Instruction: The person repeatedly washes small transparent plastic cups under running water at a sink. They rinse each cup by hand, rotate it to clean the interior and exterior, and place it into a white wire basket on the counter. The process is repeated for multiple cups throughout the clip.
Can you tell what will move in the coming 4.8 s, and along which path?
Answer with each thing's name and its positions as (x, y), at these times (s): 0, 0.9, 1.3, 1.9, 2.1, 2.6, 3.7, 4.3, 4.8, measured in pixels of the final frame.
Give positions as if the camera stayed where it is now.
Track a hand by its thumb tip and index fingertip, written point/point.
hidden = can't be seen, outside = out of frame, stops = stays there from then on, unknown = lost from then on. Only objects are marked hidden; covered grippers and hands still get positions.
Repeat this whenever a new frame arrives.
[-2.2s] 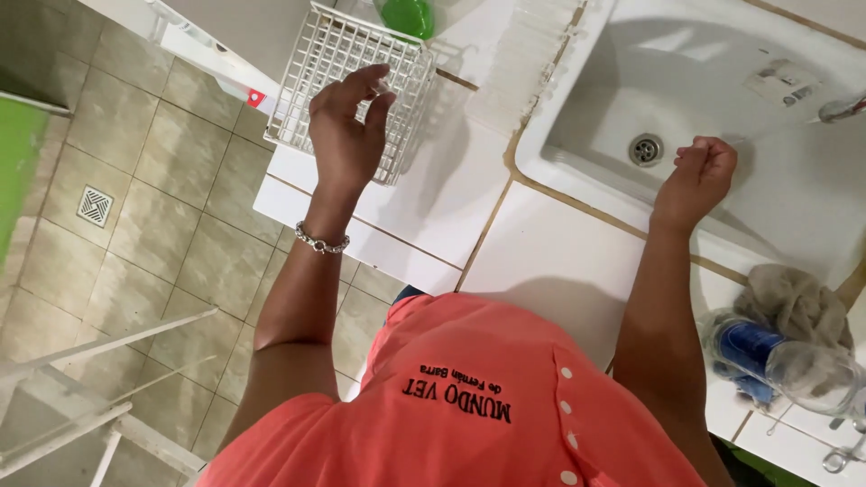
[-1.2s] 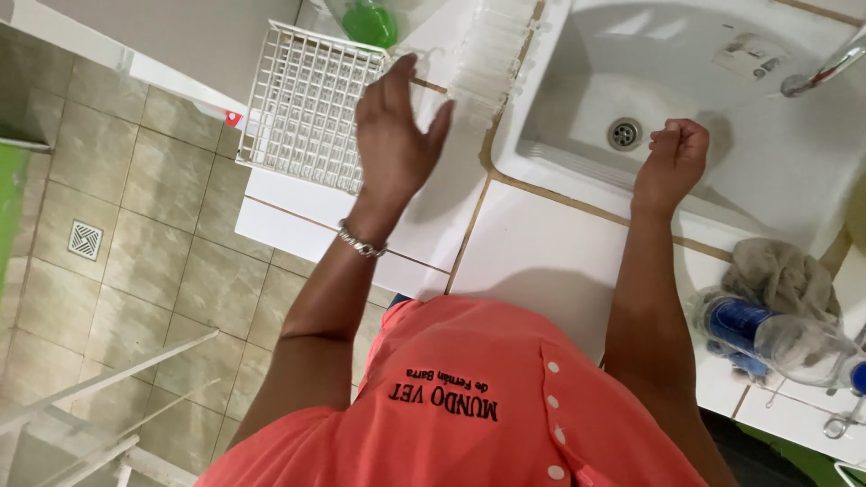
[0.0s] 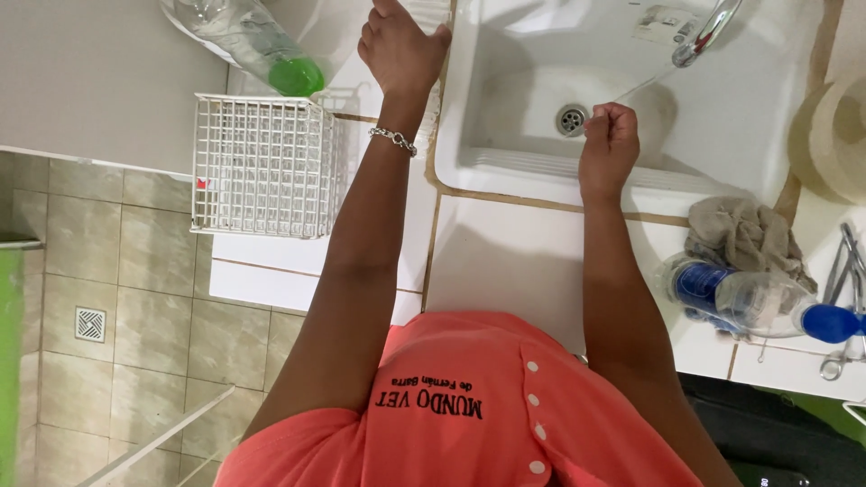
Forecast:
small clear plastic tube: (589, 126) (641, 109) (634, 105) (638, 105) (636, 108) (638, 105) (658, 80) (635, 94) (628, 105)
small clear plastic tube: hidden (630, 99) (618, 102) (602, 80) (636, 81) (643, 83) (614, 100) (622, 68) (656, 73)
left hand: (443, 30)/(393, 13) (645, 97)/(630, 99) (628, 88)/(625, 103) (618, 87)/(610, 74) (636, 92)/(650, 66) (658, 90)/(665, 77) (624, 99)/(629, 91) (631, 67)/(632, 42) (637, 86)/(671, 50)
right hand: (602, 112)/(596, 113) (621, 115)/(647, 93) (629, 103)/(639, 90) (638, 105)/(658, 91) (629, 105)/(640, 87) (626, 104)/(638, 84) (650, 86)/(661, 78) (631, 104)/(646, 90) (617, 118)/(634, 101)

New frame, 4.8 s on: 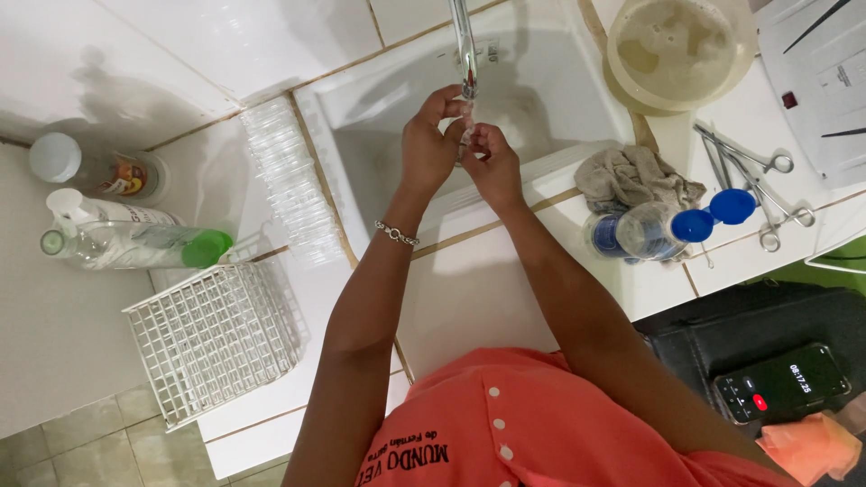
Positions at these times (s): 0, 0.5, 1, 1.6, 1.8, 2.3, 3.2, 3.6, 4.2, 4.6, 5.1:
small clear plastic tube: (467, 137) (468, 137) (466, 114) (471, 135) (467, 140) (453, 146) (448, 156) (437, 159) (355, 177) hidden hidden
small clear plastic tube: (463, 110) (465, 110) (452, 131) (434, 152) (433, 148) (437, 152) (385, 133) (354, 121) (312, 252) (172, 351) (231, 347)
left hand: (457, 125)/(461, 90) (465, 118)/(464, 90) (452, 137)/(448, 123) (438, 151)/(433, 142) (437, 148)/(433, 140) (444, 155)/(438, 146) (369, 139)/(383, 142) (364, 131)/(358, 114) (316, 255)/(309, 244) (180, 350)/(167, 347) (237, 346)/(226, 342)
right hand: (464, 150)/(470, 131) (463, 151)/(468, 134) (463, 119)/(463, 110) (464, 131)/(470, 124) (464, 132)/(469, 127) (456, 130)/(460, 134) (446, 141)/(445, 153) (439, 145)/(438, 152) (351, 179)/(351, 171) (316, 183)/(316, 179) (304, 176)/(302, 170)

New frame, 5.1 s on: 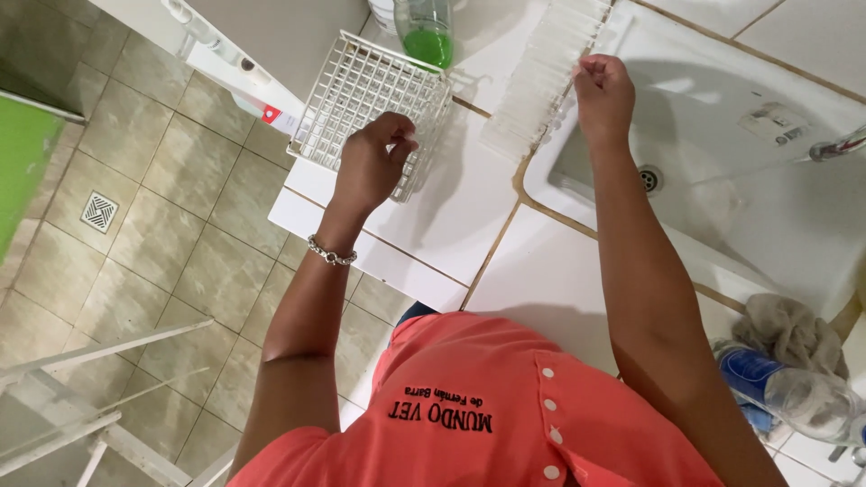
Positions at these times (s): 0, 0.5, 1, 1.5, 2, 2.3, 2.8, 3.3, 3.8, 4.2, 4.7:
small clear plastic tube: hidden hidden hidden (680, 156) (741, 155) (754, 154) (698, 171) (721, 175) (668, 153) stops
small clear plastic tube: hidden (576, 65) (585, 63) (711, 131) (741, 180) (738, 177) (771, 157) (793, 154) (722, 170) (707, 171) (713, 173)
left hand: (412, 143)/(410, 132) (409, 148)/(411, 140) (444, 155)/(439, 139) (668, 151)/(671, 107) (755, 164)/(765, 153) (750, 161)/(758, 157) (701, 176)/(704, 175) (726, 184)/(720, 181) (670, 155)/(669, 151) (663, 150)/(661, 148) (665, 156)/(661, 151)
right hand: (580, 69)/(582, 63) (577, 64)/(583, 55) (590, 63)/(590, 59) (709, 142)/(717, 133) (748, 171)/(751, 164) (737, 171)/(744, 158) (752, 157)/(761, 153) (779, 160)/(791, 148) (723, 180)/(721, 169) (698, 179)/(701, 169) (721, 178)/(715, 172)

